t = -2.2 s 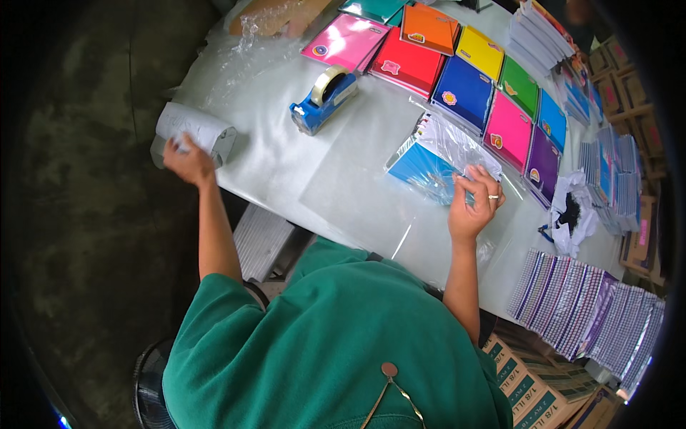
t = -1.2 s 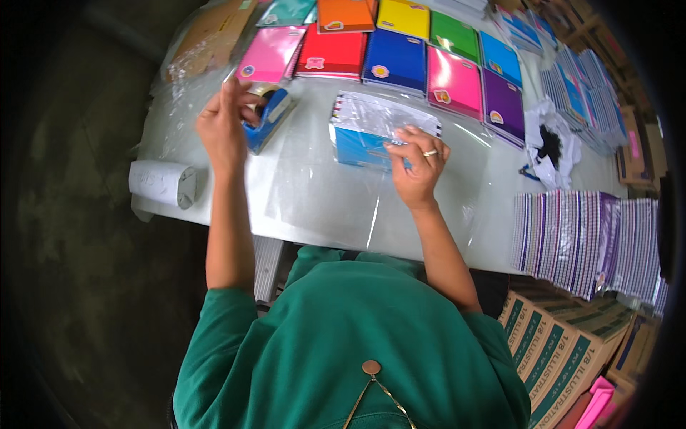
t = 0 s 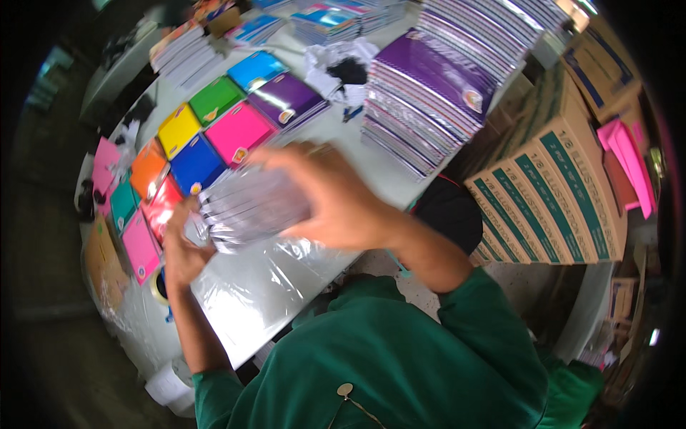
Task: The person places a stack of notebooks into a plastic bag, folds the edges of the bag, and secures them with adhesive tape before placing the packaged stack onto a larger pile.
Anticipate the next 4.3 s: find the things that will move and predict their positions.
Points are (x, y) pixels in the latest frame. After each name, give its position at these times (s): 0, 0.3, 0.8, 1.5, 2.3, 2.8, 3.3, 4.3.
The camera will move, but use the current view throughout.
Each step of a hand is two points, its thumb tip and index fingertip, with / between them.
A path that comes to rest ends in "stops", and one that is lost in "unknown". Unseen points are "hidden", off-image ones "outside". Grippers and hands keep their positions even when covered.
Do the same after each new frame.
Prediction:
plastic-wrapped notebook pack: (255, 206) (448, 47) (450, 65) stops
purple notebook: (285, 99) (285, 99) (285, 99) (276, 96) (245, 230) (253, 198) stops
dark blue notebook: (197, 164) (197, 164) (197, 164) (197, 164) (148, 281) (163, 226) stops
hot pink notebook: (240, 132) (240, 132) (240, 132) (240, 132) (240, 132) (244, 127) (246, 213) (257, 217)
light pink notebook: (140, 246) (140, 246) (140, 246) (140, 246) (140, 246) (140, 246) (164, 259) (235, 260)
red notebook: (163, 206) (163, 206) (163, 206) (163, 206) (163, 206) (171, 208) (152, 232) (220, 257)
left hand: (220, 237)/(203, 200) (382, 53)/(418, 26) (234, 224)/(214, 208) (179, 194)/(170, 195) (174, 275)/(173, 270) (165, 213)/(152, 227) (144, 243)/(140, 256) (191, 272)/(189, 265)
right hand: (286, 222)/(258, 166) (505, 97)/(510, 59) (341, 217)/(335, 190) (275, 109)/(279, 100) (274, 226)/(274, 215) (232, 140)/(237, 118) (258, 192)/(239, 196) (287, 220)/(267, 201)

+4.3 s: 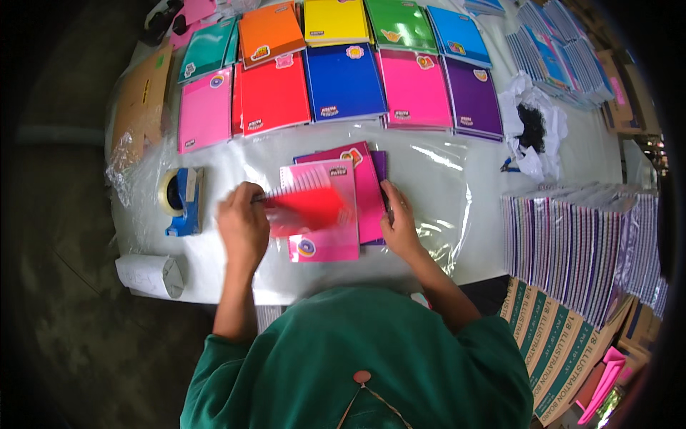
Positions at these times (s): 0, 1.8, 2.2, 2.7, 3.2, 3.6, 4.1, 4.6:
hot pink notebook: (364, 188) (370, 158) (370, 158) (370, 158) (370, 158) (370, 158) hidden hidden
red notebook: (303, 209) (309, 155) (309, 155) (309, 155) hidden hidden hidden hidden
teal notebook: (208, 48) (305, 180) (328, 217) (356, 263) stops
orange notebook: (271, 33) (286, 201) (199, 192) (328, 201) (308, 145) stops
yellow notebook: (336, 19) (487, 49) (346, 202) (385, 220) stops
green notebook: (402, 25) (402, 25) (402, 25) (397, 23) (336, 184) (333, 204) (347, 171) (347, 171)
light blue notebook: (460, 36) (460, 36) (460, 36) (460, 36) (460, 36) (461, 36) (365, 198) (328, 193)
left hand: (259, 207)/(261, 197) (278, 224)/(269, 224) (215, 257)/(215, 239) (301, 235)/(289, 256) (332, 214)/(322, 177) (356, 216)/(344, 181) (321, 197)/(280, 172) (317, 201)/(287, 187)
right hand: (390, 214)/(388, 184) (497, 82)/(482, 61) (375, 212)/(387, 204) (379, 36)/(377, 24) (382, 130)/(364, 131) (462, 53)/(460, 48) (456, 183)/(448, 145) (362, 175)/(381, 171)

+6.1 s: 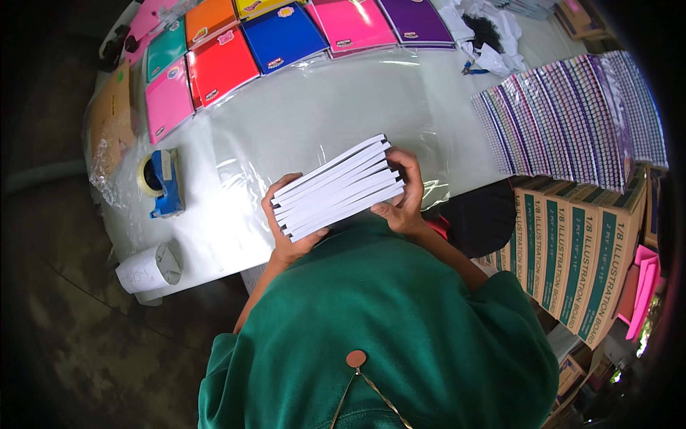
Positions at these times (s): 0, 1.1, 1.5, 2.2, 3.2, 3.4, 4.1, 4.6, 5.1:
light blue notebook: (341, 212) (347, 215) (341, 199) (312, 131) (317, 138) stops
left hand: (329, 230)/(280, 180) (320, 244)/(283, 182) (325, 211)/(317, 188) (311, 157)/(298, 158) (274, 135)/(261, 126) (282, 143)/(261, 128) (240, 160)/(223, 160) (226, 138)/(227, 130) (254, 185)/(256, 189)
right hand: (369, 209)/(390, 147) (367, 221)/(368, 143) (350, 194)/(357, 148) (332, 137)/(347, 146) (347, 111)/(354, 95) (342, 118)/(349, 98) (406, 115)/(411, 111) (400, 90)/(394, 83) (404, 121)/(406, 122)

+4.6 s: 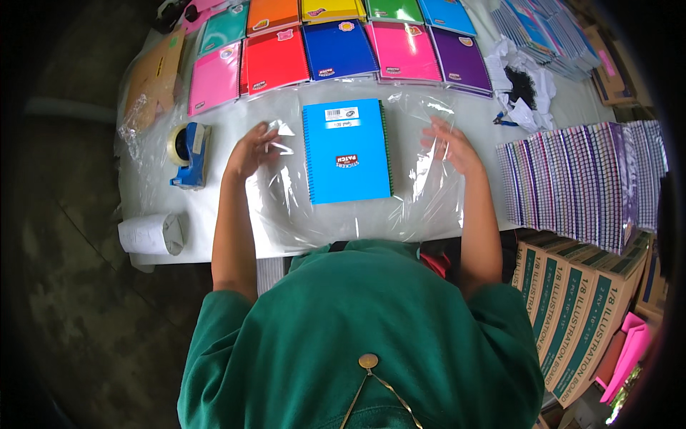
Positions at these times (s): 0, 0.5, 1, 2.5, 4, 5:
left hand: (263, 130)/(265, 123) (281, 181)/(281, 185) (353, 171)/(351, 169) (357, 234)/(359, 180) (191, 204)/(200, 200) (321, 146)/(298, 132)
right hand: (434, 126)/(429, 119) (433, 155)/(433, 157) (368, 157)/(371, 165) (342, 160)/(354, 171) (349, 166)/(339, 123) (368, 126)/(394, 103)

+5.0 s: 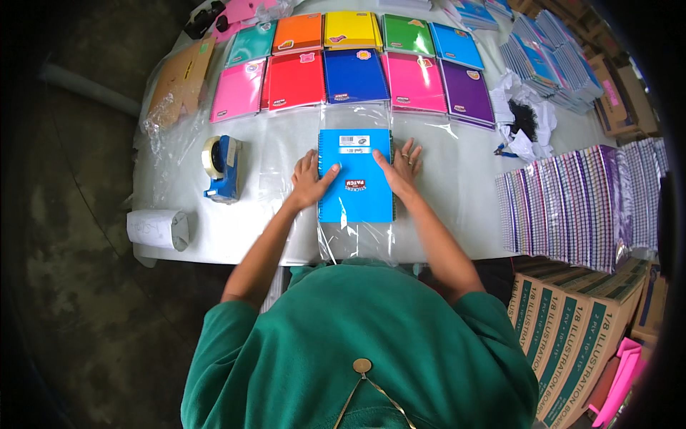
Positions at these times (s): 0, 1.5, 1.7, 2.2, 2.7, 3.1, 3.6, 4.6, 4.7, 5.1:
light blue notebook: (356, 175) (342, 174) (342, 173) (357, 182) (346, 177) (344, 179) (344, 179) (336, 202) (337, 204) (332, 200)
clear plastic sheet: (356, 180) (356, 149) (354, 148) (356, 154) (357, 159) (357, 158) (355, 158) (337, 176) stops
left hand: (329, 166)/(309, 151) (348, 104)/(342, 74) (345, 44)/(340, 35) (351, 168)/(366, 156) (203, 177)/(215, 184) (221, 219)/(227, 222) (355, 176)/(352, 202) (321, 173)/(302, 152) (318, 154)/(304, 153) (196, 154)/(218, 105)
right hand: (374, 149)/(400, 130) (363, 167)/(351, 145) (364, 166)/(350, 146) (370, 163)/(375, 146) (369, 170)/(364, 172) (371, 169)/(368, 174) (372, 170)/(361, 156) (351, 186)/(365, 144) (349, 150)/(357, 149) (352, 251)/(347, 230)

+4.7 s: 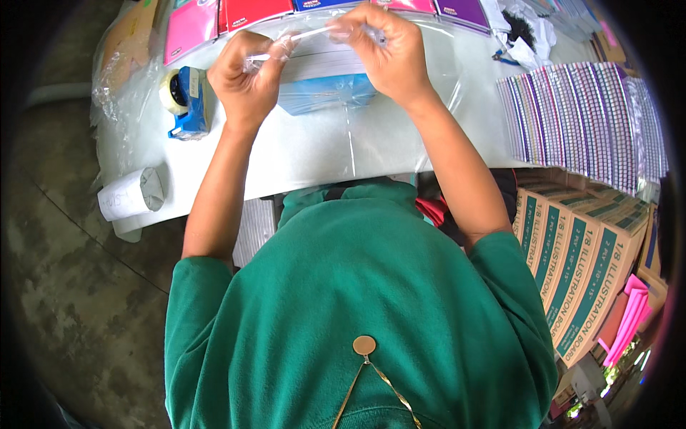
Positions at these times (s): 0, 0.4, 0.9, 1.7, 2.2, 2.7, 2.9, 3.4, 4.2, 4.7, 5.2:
light blue notebook: (326, 93) (318, 90) (295, 89) (304, 93) (336, 79) (302, 88) (304, 91) (339, 83) (317, 91) (314, 100) (306, 94)
clear plastic sheet: (322, 66) (317, 65) (313, 51) (322, 57) (328, 45) (319, 57) (318, 60) (318, 57) (324, 66) (322, 70) (312, 66)
left hand: (293, 45)/(275, 45) (134, 72)/(163, 23) (264, 83)/(255, 59) (200, 59)/(190, 32) (317, 78)/(317, 61) (274, 21)/outside outside (323, 93)/(328, 100) (182, 161)/(190, 157) (327, 93)/(327, 128) (284, 123)/(273, 133)
right hand: (333, 33)/(343, 32) (354, 150)/(343, 125) (311, 58)/(305, 31) (311, 136)/(299, 97) (363, 46)/(374, 10) (327, 89)/(314, 63) (335, 89)/(316, 64) (346, 79)/(339, 50) (347, 82)/(346, 89) (348, 86)/(335, 81) (340, 86)/(322, 64)

